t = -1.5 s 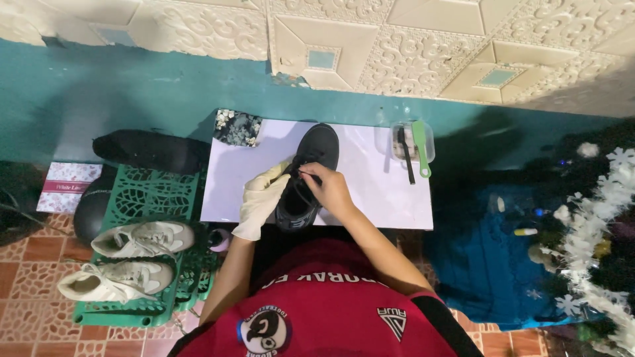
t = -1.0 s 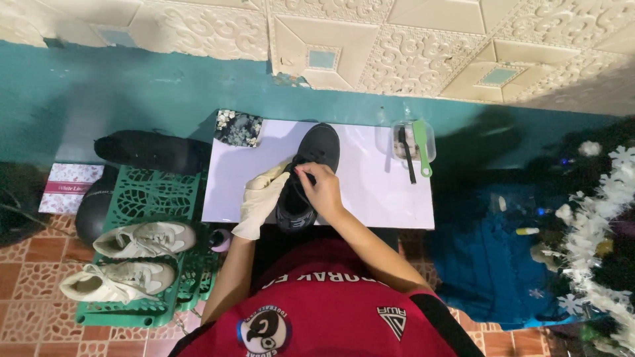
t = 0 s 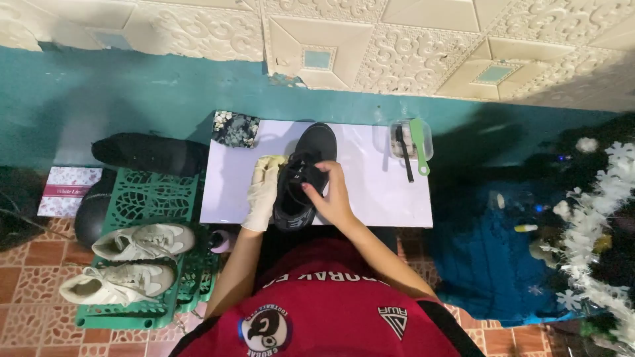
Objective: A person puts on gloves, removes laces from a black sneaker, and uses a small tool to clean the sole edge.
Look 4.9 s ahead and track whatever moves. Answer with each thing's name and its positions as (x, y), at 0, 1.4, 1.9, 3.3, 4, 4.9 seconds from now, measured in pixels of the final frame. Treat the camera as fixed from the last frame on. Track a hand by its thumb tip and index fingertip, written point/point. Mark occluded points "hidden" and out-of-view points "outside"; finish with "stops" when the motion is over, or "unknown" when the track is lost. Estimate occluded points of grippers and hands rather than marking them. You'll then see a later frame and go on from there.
black sneaker: (306, 176) (304, 175) (306, 176) (310, 167) (299, 135) (300, 161)
green scrub brush: (419, 145) (419, 145) (419, 145) (421, 142) (425, 144) (455, 121)
left hand: (279, 154)/(279, 154) (267, 170)/(272, 158) (276, 173)/(271, 170) (291, 169)/(295, 168) (302, 171)/(292, 162) (287, 157)/(309, 168)
right hand: (305, 184)/(317, 167) (318, 178)/(321, 165) (326, 182)/(324, 186) (418, 154)/(430, 144) (424, 156)/(429, 143) (453, 142)/(454, 119)

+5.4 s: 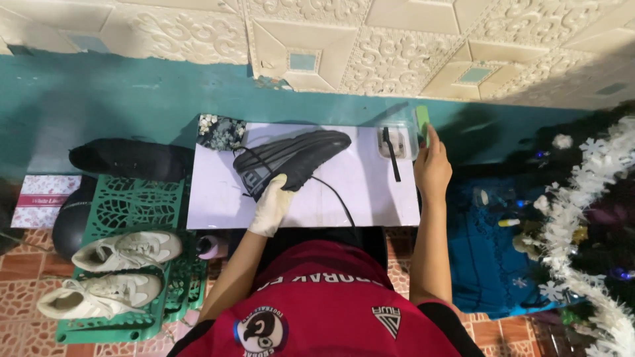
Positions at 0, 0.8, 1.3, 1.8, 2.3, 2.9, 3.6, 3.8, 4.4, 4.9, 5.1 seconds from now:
green scrub brush: (425, 129) (337, 167) (328, 169) (327, 170) (326, 171) (336, 167) (324, 175) (332, 168) (335, 167) (332, 169) (324, 182)
left hand: (287, 171)/(291, 164) (281, 161)/(297, 152) (288, 165)/(294, 155) (278, 163)/(287, 153) (271, 162)/(282, 155) (269, 162)/(278, 155) (277, 164)/(295, 159) (293, 161)/(307, 166) (309, 184)/(295, 174) (308, 186)/(300, 180) (306, 187)/(304, 181)
right hand: (426, 151)/(429, 129) (338, 183)/(341, 162) (330, 183)/(329, 165) (331, 183)/(329, 166) (331, 183)/(329, 164) (336, 180)/(337, 162) (333, 183)/(331, 166) (336, 181)/(335, 162) (337, 181)/(337, 162) (338, 182)/(334, 165) (332, 187)/(327, 172)

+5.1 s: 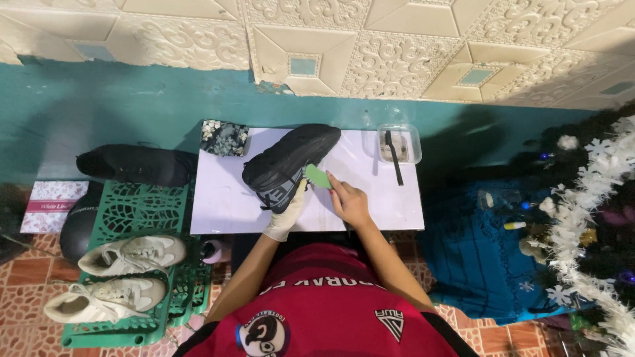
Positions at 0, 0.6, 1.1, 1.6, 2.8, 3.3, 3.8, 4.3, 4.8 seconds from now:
green scrub brush: (325, 182) (327, 180) (336, 170) (323, 184) (324, 179) (323, 181) (323, 184) (328, 180) (332, 175)
left hand: (309, 188)/(306, 182) (309, 188)/(304, 182) (304, 189)/(302, 182) (305, 188)/(303, 180) (304, 177)/(300, 177) (291, 190)/(290, 180) stops

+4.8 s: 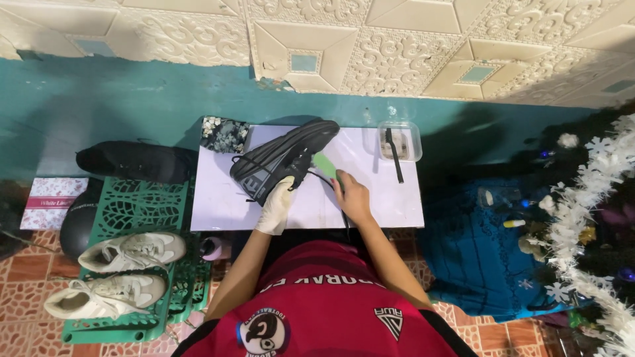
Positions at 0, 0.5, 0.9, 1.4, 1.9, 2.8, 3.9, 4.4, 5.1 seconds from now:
green scrub brush: (331, 173) (332, 171) (329, 175) (330, 174) (322, 185) (325, 182) (327, 180) stops
right hand: (332, 182)/(333, 174) (333, 182)/(335, 173) (333, 181)/(334, 171) (333, 181)/(335, 171) (323, 189)/(322, 180) (326, 187)/(325, 177) stops

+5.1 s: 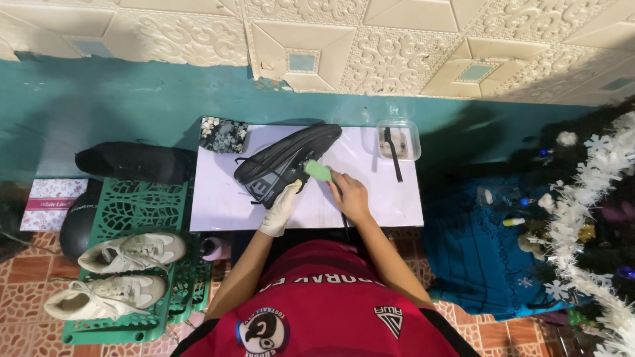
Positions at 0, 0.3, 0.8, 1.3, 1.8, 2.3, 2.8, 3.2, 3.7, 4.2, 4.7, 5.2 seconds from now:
green scrub brush: (327, 177) (329, 176) (323, 182) (322, 186) (332, 175) (333, 172) (337, 169) (343, 163) (340, 167) (333, 173) (339, 164) (337, 158)
left hand: (295, 193)/(300, 183) (298, 193)/(303, 184) (300, 194)/(304, 186) (312, 190)/(303, 181) (314, 183)/(301, 174) (311, 184)/(297, 173) (312, 186)/(299, 175) (311, 187)/(300, 175) (309, 187)/(303, 176) (305, 190)/(304, 179) (301, 190)/(304, 180) (292, 191)/(297, 177)
right hand: (328, 184)/(328, 176) (330, 184)/(330, 174) (326, 188)/(325, 179) (324, 189)/(323, 181) (333, 184)/(332, 174) (335, 181)/(336, 171) (337, 176)/(340, 170) (342, 173)/(345, 166) (341, 175)/(343, 166) (334, 178)/(336, 169) (339, 171)/(341, 164) (338, 163)/(342, 158)

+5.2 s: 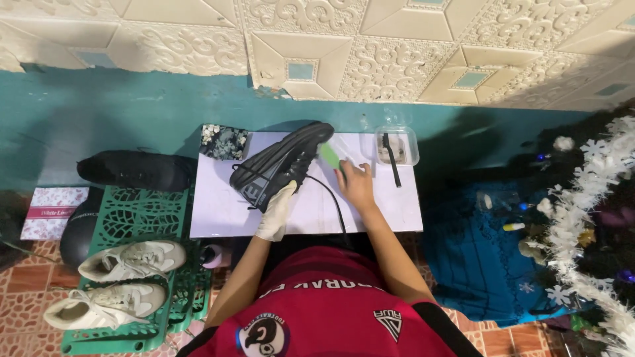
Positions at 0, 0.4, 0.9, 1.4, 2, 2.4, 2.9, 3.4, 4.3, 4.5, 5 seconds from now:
green scrub brush: (335, 164) (346, 159) (339, 165) (365, 141) (371, 126) (355, 153) (346, 157) (344, 159) (343, 160) (350, 156) (343, 160)
right hand: (337, 169)/(341, 163) (344, 166)/(348, 162) (342, 169)/(344, 170) (364, 144)/(365, 147) (373, 134)/(373, 135) (356, 158)/(353, 163) (344, 163)/(349, 165) (341, 164)/(347, 165) (343, 165)/(346, 166) (348, 162)/(350, 164) (343, 165)/(346, 165)

